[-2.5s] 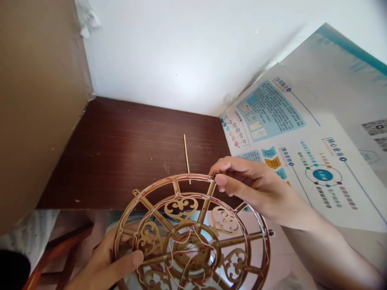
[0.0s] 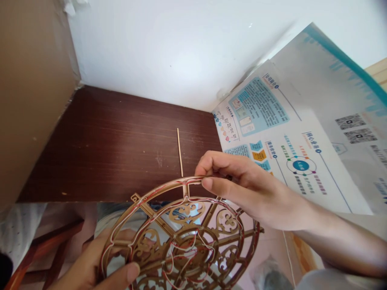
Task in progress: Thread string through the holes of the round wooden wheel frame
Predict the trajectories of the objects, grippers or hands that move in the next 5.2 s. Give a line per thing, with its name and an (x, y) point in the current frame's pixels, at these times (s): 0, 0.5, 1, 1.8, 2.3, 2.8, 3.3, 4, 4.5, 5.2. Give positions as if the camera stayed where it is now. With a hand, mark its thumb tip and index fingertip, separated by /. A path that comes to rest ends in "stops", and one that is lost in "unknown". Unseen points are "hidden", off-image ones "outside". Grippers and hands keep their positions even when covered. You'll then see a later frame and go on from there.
round golden ornate wheel frame with red and white string: (189, 251) (187, 246) (191, 242) (190, 244) (189, 240) (179, 231) (190, 251) (189, 228) (172, 175) (171, 188)
right hand: (197, 178)/(203, 189) (195, 178)/(196, 185) (207, 175)/(205, 183) (174, 184)/(163, 188) (165, 157)/(178, 167) (154, 175)/(158, 180) (159, 189)/(157, 182) (191, 143)/(193, 143) (188, 139)/(191, 154) (186, 156)/(186, 169)

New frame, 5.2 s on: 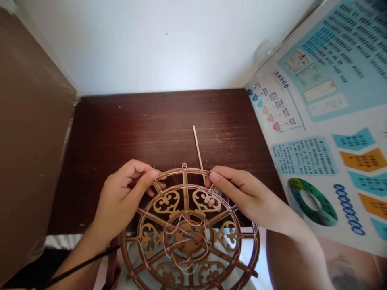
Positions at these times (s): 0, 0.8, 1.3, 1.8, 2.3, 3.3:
round golden ornate wheel frame with red and white string: (188, 236) (202, 259) (202, 264) (205, 282) outside outside
left hand: (154, 171)/(158, 177) (164, 183)/(168, 193) (166, 184)/(169, 194) (154, 190)/(161, 208) (154, 195)/(161, 213) (159, 208)/(163, 207)
right hand: (207, 178)/(210, 192) (211, 188)/(207, 190) (283, 195)/(276, 209) (255, 187)/(251, 167) (240, 211)/(232, 212) (255, 216)/(237, 210)

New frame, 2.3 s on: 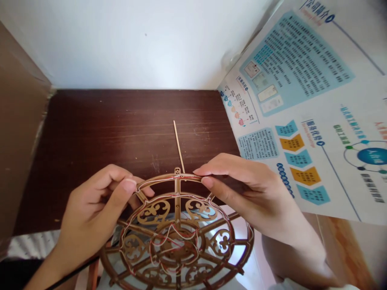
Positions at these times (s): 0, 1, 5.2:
round golden ornate wheel frame with red and white string: (177, 243) (171, 251) (161, 258)
left hand: (132, 174)/(138, 190) (136, 184)/(141, 185) (110, 239)/(140, 221)
right hand: (202, 179)/(195, 180) (216, 185)/(204, 185) (169, 233)/(160, 238)

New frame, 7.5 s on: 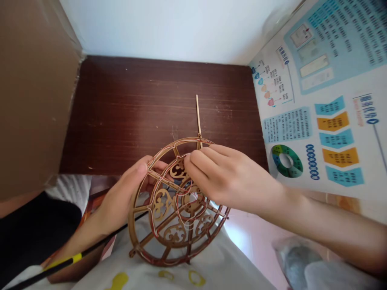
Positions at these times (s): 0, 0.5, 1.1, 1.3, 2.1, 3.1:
round golden ornate wheel frame with red and white string: (189, 201) (188, 197) (187, 195) (186, 195) (183, 197) (186, 164)
left hand: (151, 160)/(166, 169) (145, 157)/(159, 166) (143, 155)/(161, 164) (146, 154)/(162, 166) (148, 156)/(161, 167) (125, 138)/(150, 137)
right hand: (191, 163)/(196, 176) (213, 138)/(213, 155) (187, 155)/(187, 156) (188, 156)/(190, 163) (219, 138)/(221, 156) (250, 149)/(216, 159)

